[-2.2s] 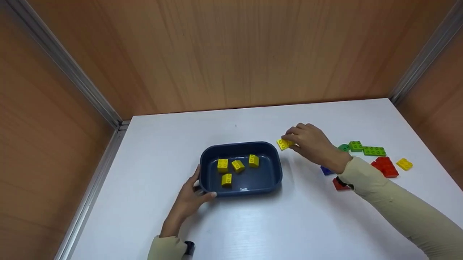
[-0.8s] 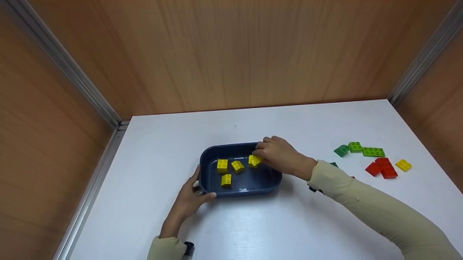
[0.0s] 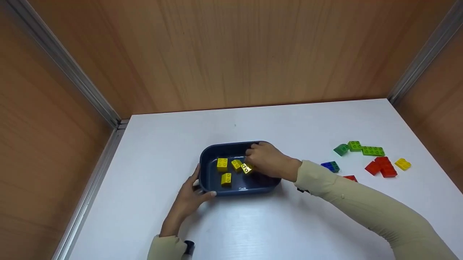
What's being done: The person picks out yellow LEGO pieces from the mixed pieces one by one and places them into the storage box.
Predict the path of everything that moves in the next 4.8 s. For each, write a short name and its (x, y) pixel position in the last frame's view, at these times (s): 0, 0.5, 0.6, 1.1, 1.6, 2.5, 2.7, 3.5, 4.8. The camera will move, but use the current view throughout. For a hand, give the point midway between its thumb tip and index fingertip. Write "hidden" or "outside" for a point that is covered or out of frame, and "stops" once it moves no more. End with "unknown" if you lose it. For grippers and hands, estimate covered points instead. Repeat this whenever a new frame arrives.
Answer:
yellow rectangular LEGO brick: (247, 168) (246, 173) (245, 174) stops
right hand: (245, 165) (241, 170) (241, 171) (238, 173) (235, 173) (238, 171) (239, 167) (257, 159) unknown

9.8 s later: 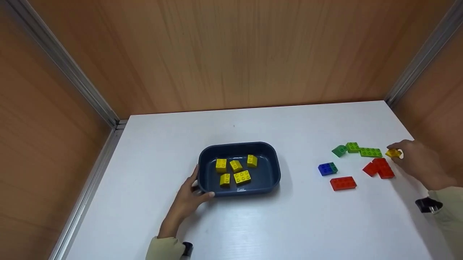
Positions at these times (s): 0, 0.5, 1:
yellow square LEGO brick: (394, 153) (371, 147) hidden
right hand: (388, 156) (366, 150) unknown

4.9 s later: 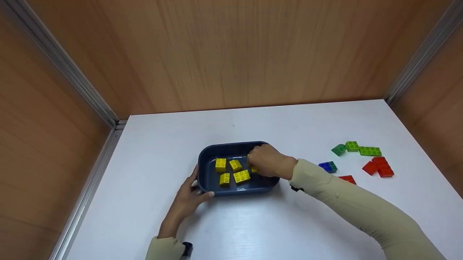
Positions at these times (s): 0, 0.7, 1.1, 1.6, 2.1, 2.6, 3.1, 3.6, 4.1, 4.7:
right hand: (249, 168) (247, 171) (245, 171) (245, 170) (245, 171) (249, 167) (250, 163) (258, 157) (277, 150) unknown

